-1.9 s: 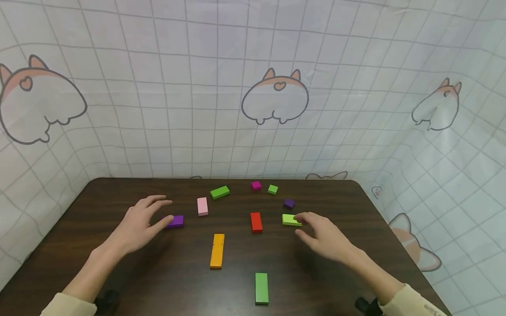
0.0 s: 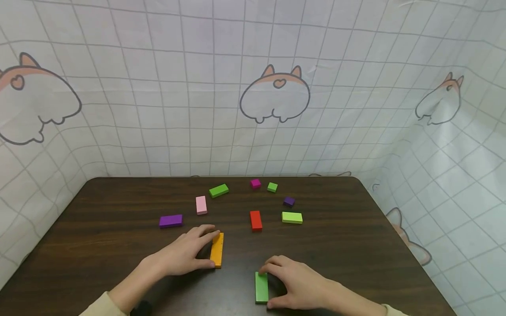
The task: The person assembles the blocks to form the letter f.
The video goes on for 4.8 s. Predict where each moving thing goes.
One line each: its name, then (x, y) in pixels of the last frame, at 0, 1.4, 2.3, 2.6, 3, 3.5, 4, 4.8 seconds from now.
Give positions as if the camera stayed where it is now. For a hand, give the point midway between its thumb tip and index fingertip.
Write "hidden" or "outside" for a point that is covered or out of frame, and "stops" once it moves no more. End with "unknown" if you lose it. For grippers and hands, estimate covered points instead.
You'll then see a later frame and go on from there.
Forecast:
long orange block: (217, 250) (213, 254) (213, 254) (214, 250) (225, 248) (234, 247) (236, 249) (234, 255)
left hand: (220, 243) (216, 251) (218, 249) (219, 246) (228, 245) (236, 243) (239, 245) (236, 251)
right hand: (261, 285) (252, 292) stops

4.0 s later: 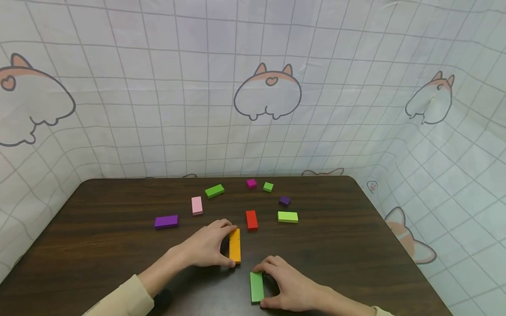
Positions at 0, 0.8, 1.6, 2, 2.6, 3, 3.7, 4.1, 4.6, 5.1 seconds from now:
long light green block: (257, 287) (257, 287) (257, 287) (258, 291) (254, 289) (247, 286) (238, 285) stops
right hand: (254, 283) (254, 283) (256, 287) (255, 287) (251, 284) (245, 281) (237, 279) stops

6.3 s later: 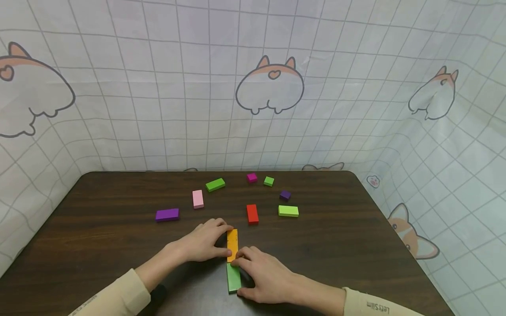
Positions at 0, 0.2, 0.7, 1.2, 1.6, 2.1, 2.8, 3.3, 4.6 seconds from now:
left hand: (233, 238) (233, 238) (234, 238) (234, 237) (235, 245) (236, 254) stops
right hand: (234, 274) (234, 273) (234, 274) (238, 263) (246, 246) (255, 220) (255, 211) (254, 211) (245, 208)

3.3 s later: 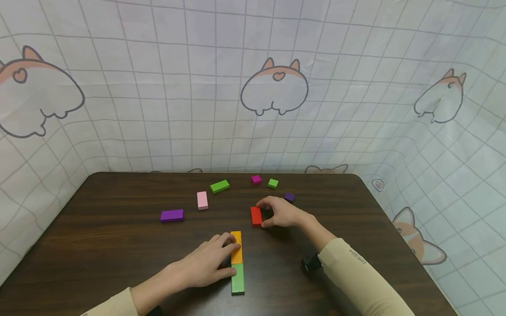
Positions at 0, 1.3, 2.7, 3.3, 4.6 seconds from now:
red block: (256, 216) (247, 213) (236, 220) stops
right hand: (258, 213) (249, 209) (238, 218) stops

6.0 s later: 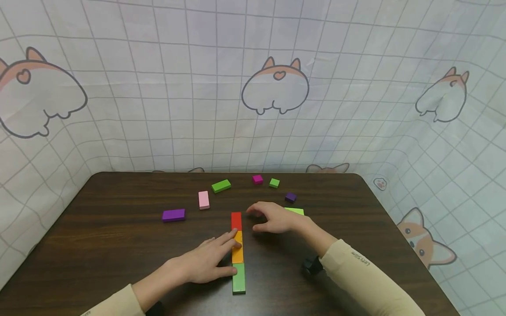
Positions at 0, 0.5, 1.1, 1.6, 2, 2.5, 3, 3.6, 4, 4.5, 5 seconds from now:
lime yellow-green block: (294, 212) (294, 212) (294, 212) (294, 212) (294, 212) (292, 209) (282, 207) (270, 204) (260, 208) (252, 211) (251, 213)
right hand: (250, 218) (274, 214) (292, 210) stops

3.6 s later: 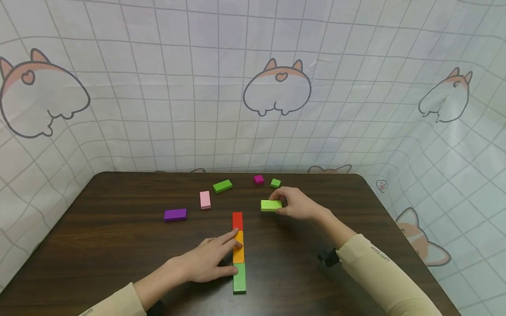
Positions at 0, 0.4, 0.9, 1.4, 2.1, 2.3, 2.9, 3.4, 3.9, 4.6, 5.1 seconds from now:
lime yellow-green block: (271, 205) (261, 209) (254, 213) stops
right hand: (272, 204) (262, 208) (255, 211) (254, 212) (253, 215) (253, 215) (249, 215) (246, 223) (241, 232) (237, 240) (237, 241)

